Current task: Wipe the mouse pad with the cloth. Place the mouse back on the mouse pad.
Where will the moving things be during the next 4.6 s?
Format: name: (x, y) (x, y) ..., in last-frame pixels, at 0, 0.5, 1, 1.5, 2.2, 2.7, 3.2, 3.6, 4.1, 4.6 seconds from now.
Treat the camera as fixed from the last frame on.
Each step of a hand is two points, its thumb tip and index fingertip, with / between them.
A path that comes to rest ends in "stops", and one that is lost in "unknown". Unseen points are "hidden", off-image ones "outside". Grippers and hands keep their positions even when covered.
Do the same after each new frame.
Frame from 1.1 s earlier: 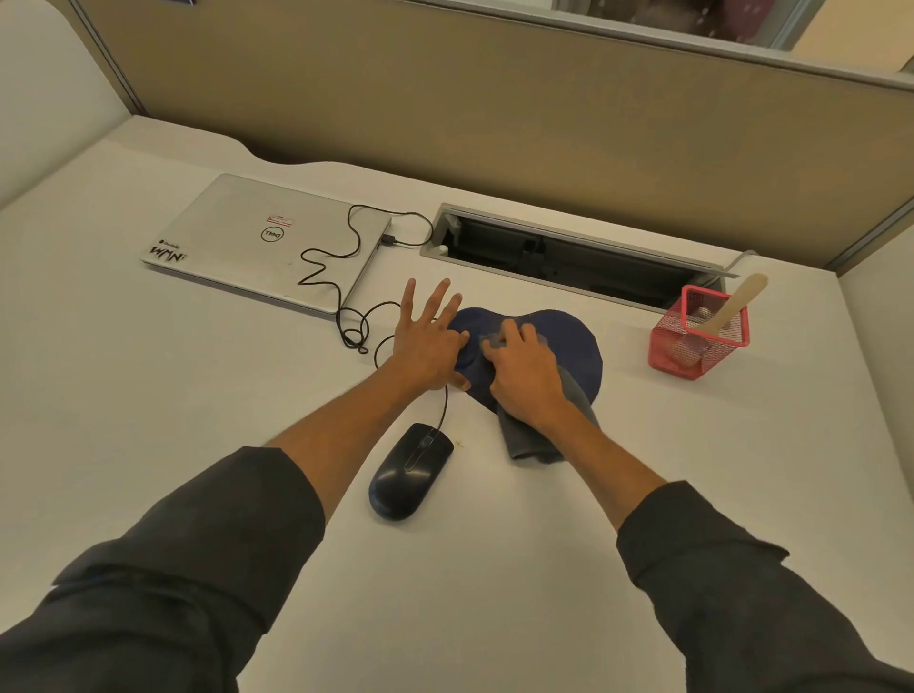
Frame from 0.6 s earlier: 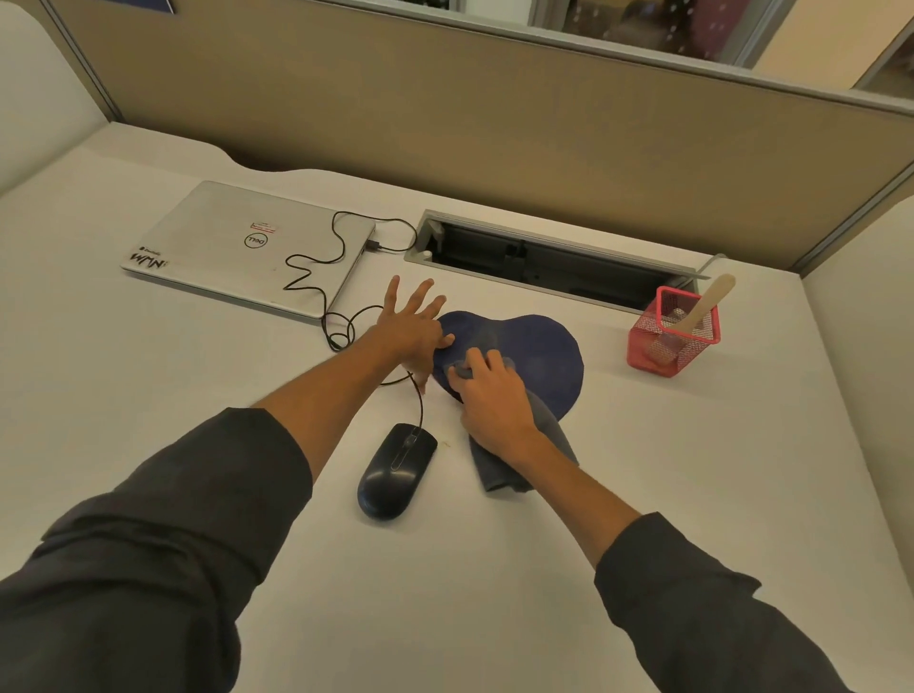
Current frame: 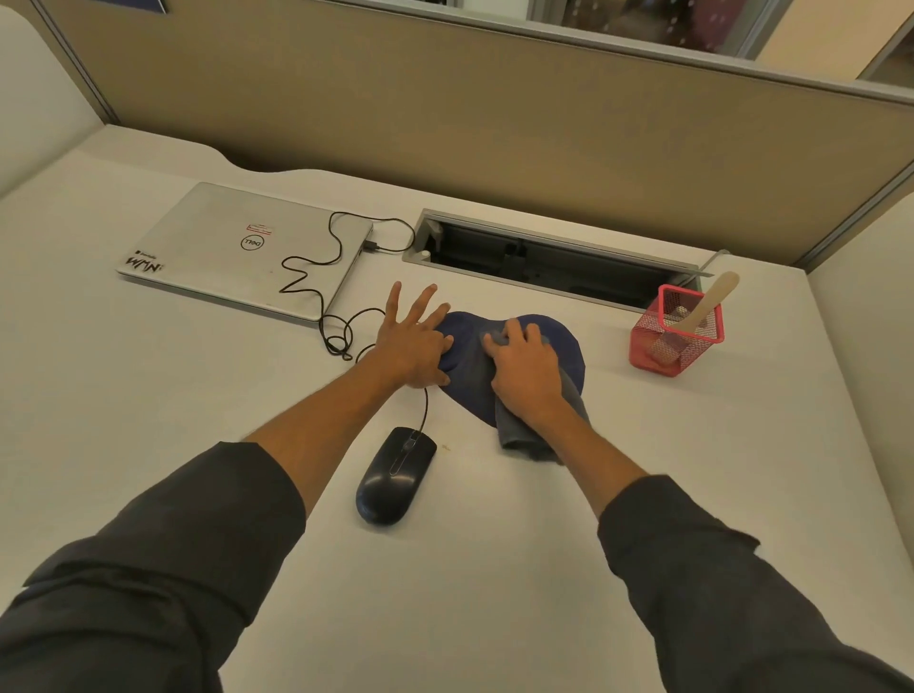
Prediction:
dark gray cloth: (537, 414) (537, 457) (532, 454) (538, 407) (517, 394) (532, 479) (676, 565) (678, 577) (694, 579) (694, 579)
black wired mouse: (394, 476) (394, 476) (394, 476) (394, 476) (394, 476) (394, 476) (394, 476) (394, 476) (402, 467) (434, 434)
left hand: (451, 373)/(447, 342) (453, 383)/(447, 341) (453, 384)/(449, 337) (456, 385)/(450, 336) (456, 384)/(449, 336) (456, 391)/(451, 342) (548, 544)/(531, 475) (540, 554)/(523, 484) (426, 495)/(373, 453) (451, 461)/(405, 447)
right hand: (493, 366)/(490, 330) (482, 400)/(463, 367) (481, 403)/(468, 366) (493, 364)/(494, 332) (480, 349)/(485, 317) (491, 420)/(480, 380) (645, 539)/(687, 486) (633, 556)/(687, 492) (540, 555)/(564, 486) (536, 546)/(561, 486)

